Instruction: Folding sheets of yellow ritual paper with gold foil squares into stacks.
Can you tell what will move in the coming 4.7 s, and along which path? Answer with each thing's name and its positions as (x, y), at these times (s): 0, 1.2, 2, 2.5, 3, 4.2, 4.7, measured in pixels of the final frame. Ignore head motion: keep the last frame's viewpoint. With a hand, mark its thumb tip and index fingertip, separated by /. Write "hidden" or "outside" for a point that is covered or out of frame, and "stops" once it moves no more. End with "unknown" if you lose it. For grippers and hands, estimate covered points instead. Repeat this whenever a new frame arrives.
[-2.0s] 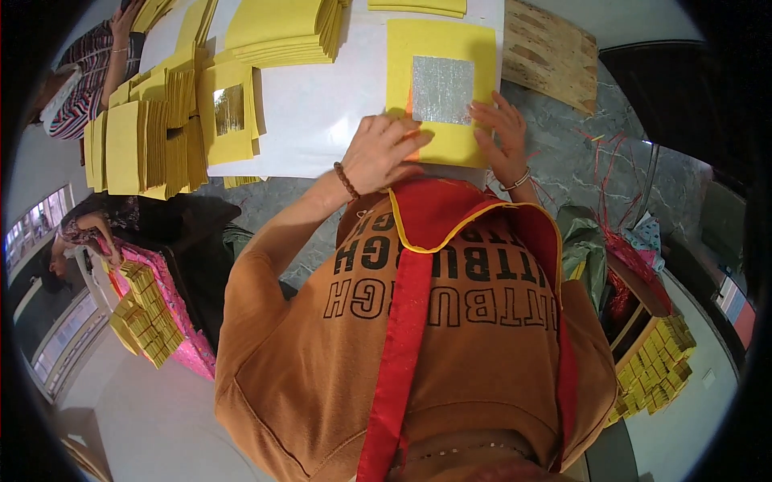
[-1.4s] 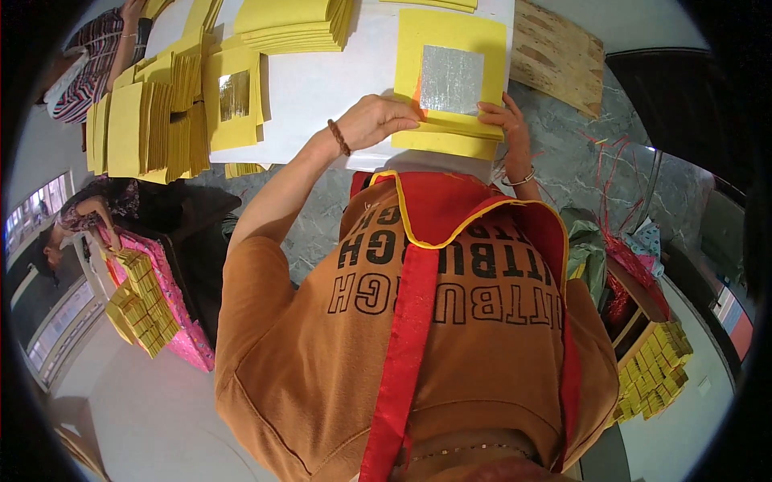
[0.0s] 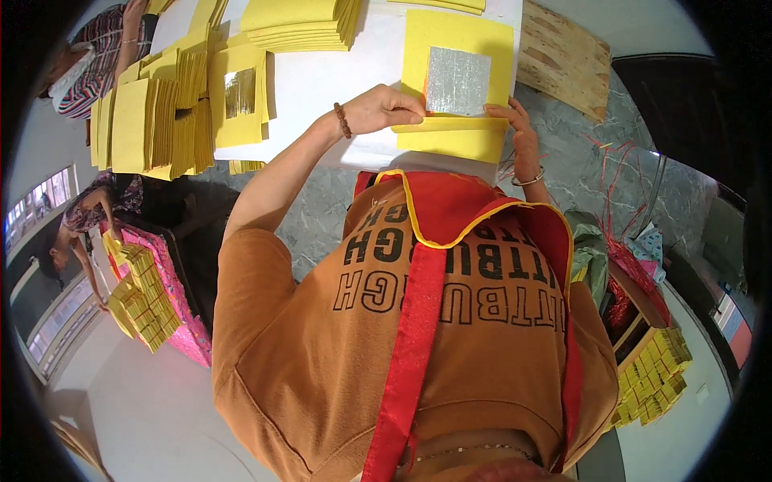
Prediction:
yellow paper sheets with foil square: (456, 77) (458, 72) (457, 74) (459, 73) (454, 97) (452, 77) (452, 81)
left hand: (420, 121)/(424, 123) (419, 125)/(444, 107) (420, 123)/(421, 115) (399, 108)/(426, 88) (402, 129)/(417, 118) (449, 134)/(460, 85) (444, 141)/(454, 96)
right hand: (518, 131)/(491, 111) (491, 122)/(490, 109) (491, 131)/(490, 109) (489, 127)/(489, 113) (488, 145)/(484, 131) (487, 99)/(492, 84) (481, 112)/(494, 95)

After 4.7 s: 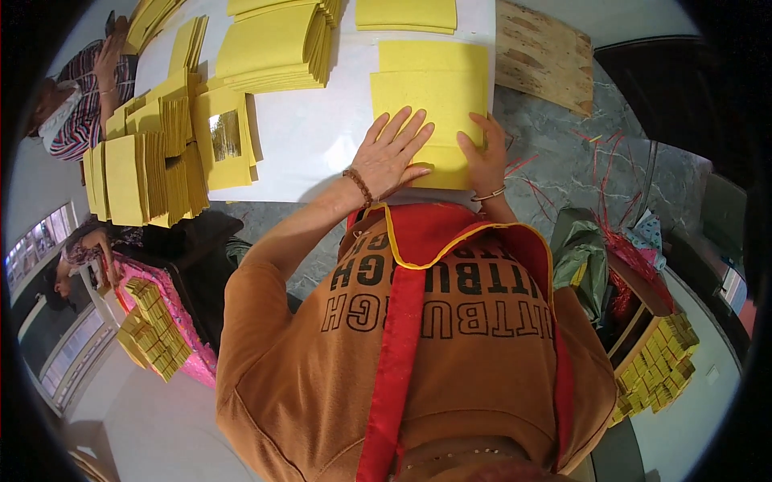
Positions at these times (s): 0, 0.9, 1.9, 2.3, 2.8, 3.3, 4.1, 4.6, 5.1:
yellow paper sheets with foil square: (428, 108) outside (402, 2) stops
left hand: (425, 170)/(431, 125) (390, 15)/outside (409, 17)/outside (394, 177)/(404, 163) (413, 182)/(385, 114) (407, 164)/(376, 110) (390, 177)/(395, 164) (391, 165)/(389, 158) (388, 162)/(391, 160)
right hand: (460, 136)/(471, 117) (461, 145)/(481, 114) (460, 146)/(475, 116) (462, 145)/(473, 117) (483, 127)/(488, 100) (495, 136)/(496, 107) (476, 142)/(473, 132) (478, 140)/(474, 131) (480, 137)/(475, 130)

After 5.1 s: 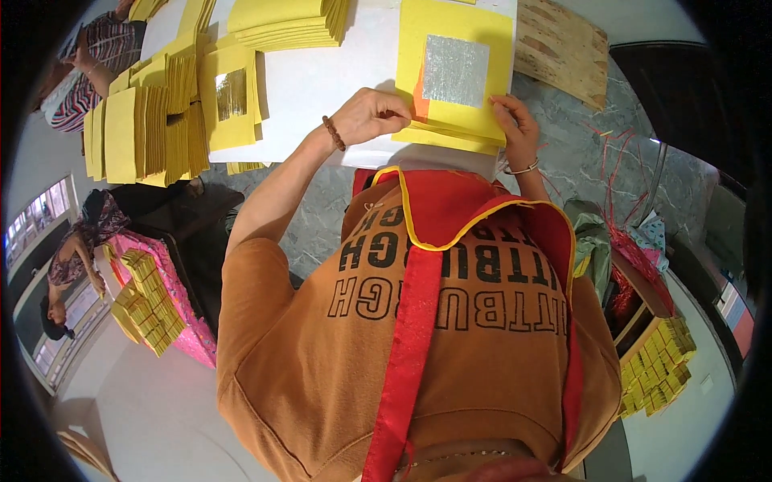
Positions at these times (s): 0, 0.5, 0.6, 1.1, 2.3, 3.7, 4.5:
yellow paper sheets with foil square: (454, 74) (454, 67) (455, 66) (455, 96) (451, 78) outside outside
left hand: (403, 123)/(405, 122) (403, 117)/(405, 115) (403, 123)/(408, 111) (392, 109)/(420, 101) (430, 117)/(444, 77) (421, 4)/outside outside
right hand: (498, 107)/(493, 100) (489, 123)/(490, 108) (488, 122)/(489, 109) (489, 125)/(491, 113) (483, 103)/(492, 82) (523, 116)/(519, 100) (499, 110)/(509, 93)

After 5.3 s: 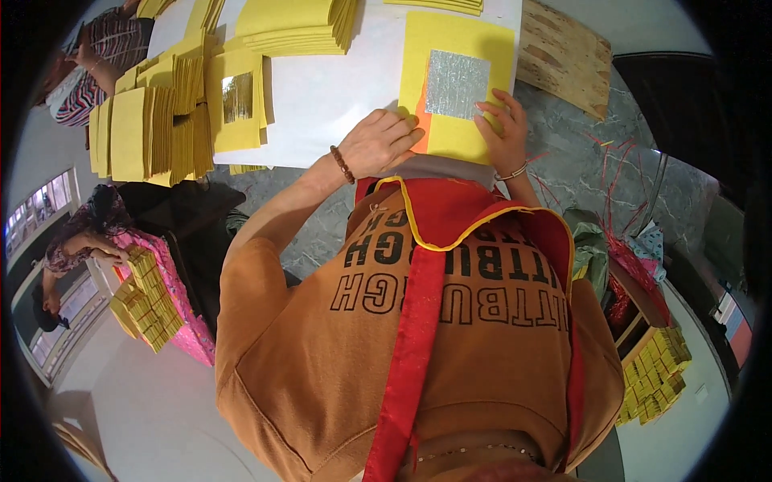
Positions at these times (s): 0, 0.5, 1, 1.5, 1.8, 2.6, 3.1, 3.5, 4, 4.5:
yellow paper sheets with foil square: (456, 87) (456, 87) (456, 82) (458, 79) (456, 102) (458, 81) (456, 81) (458, 82) (460, 82) outside
left hand: (408, 152)/(419, 133) (410, 131)/(411, 128) (410, 128)/(410, 129) (406, 122)/(426, 91) (392, 128)/(418, 115) (416, 85)/(399, 91) (448, 128)/(457, 84) (447, 149)/(462, 107) (443, 117)/(466, 90) outside
right hand: (479, 119)/(481, 108) (504, 110)/(485, 106) (511, 112)/(488, 105) (490, 126)/(486, 113) (499, 145)/(490, 134) (493, 99)/(512, 85) (490, 97)/(504, 88) (476, 110)/(496, 96) (498, 120)/(495, 106) (517, 118)/(516, 103)

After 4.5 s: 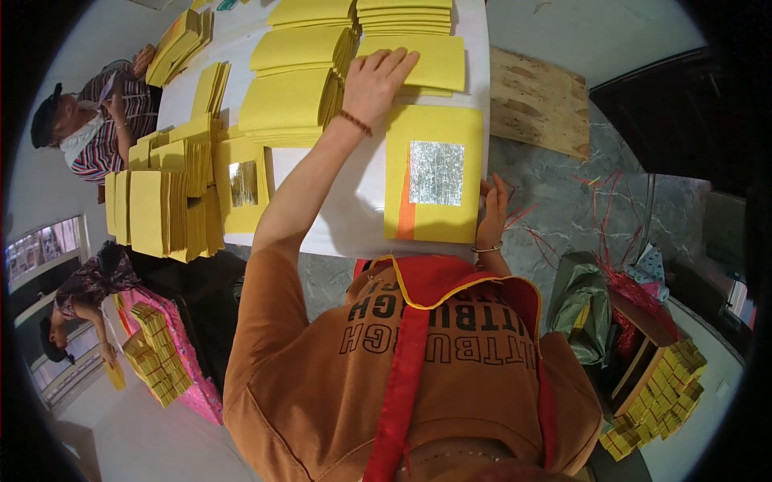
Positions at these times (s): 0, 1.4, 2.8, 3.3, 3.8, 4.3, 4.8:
yellow paper sheets with foil square: (411, 63) (399, 122) stops
yellow paper sheets with foil square: (434, 172) (437, 170) (438, 161) (438, 161) (438, 168) (438, 190) (431, 174)
left hand: (395, 78)/(415, 54) (388, 193)/(394, 182) (395, 199)/(398, 201) (394, 198)/(398, 201) (394, 220)/(400, 198) (385, 215)/(404, 205) (393, 191)/(392, 183)
right hand: (494, 190)/(493, 174) (458, 200)/(462, 184) (460, 213)/(467, 174) (481, 212)/(468, 172) (470, 200)/(466, 184) (482, 211)/(476, 201) (470, 185)/(473, 173)

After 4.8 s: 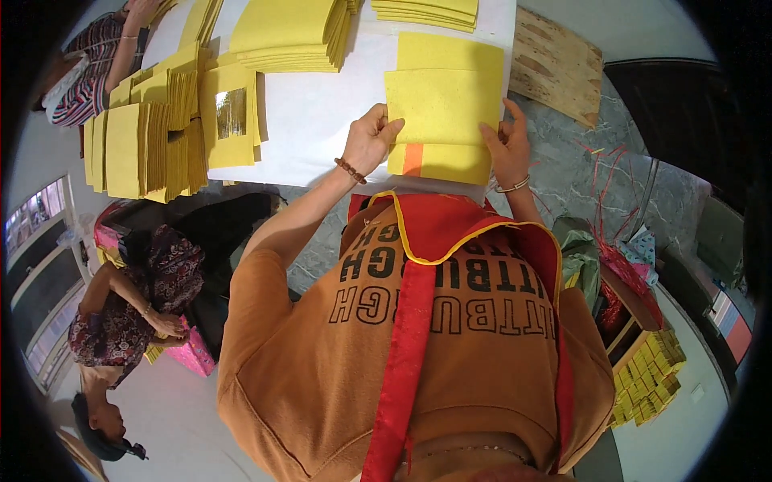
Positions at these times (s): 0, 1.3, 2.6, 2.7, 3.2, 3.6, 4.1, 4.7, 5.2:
yellow paper sheets with foil square: (443, 107) (448, 105) outside outside (432, 17) (432, 17) (432, 17) hidden hidden
left hand: (398, 122)/(398, 114) (432, 145)/(452, 117) (425, 13)/outside (430, 7)/outside (402, 104)/(413, 84) (395, 106)/(396, 85) (410, 148)/(406, 113) (408, 147)/(406, 141) (403, 141)/(405, 138)
right hand: (484, 125)/(488, 113) (485, 134)/(486, 120) (496, 123)/(493, 115) (496, 122)/(494, 113) (486, 137)/(498, 110) (501, 122)/(498, 95) (488, 138)/(496, 115) (493, 141)/(478, 137) (511, 141)/(478, 137)

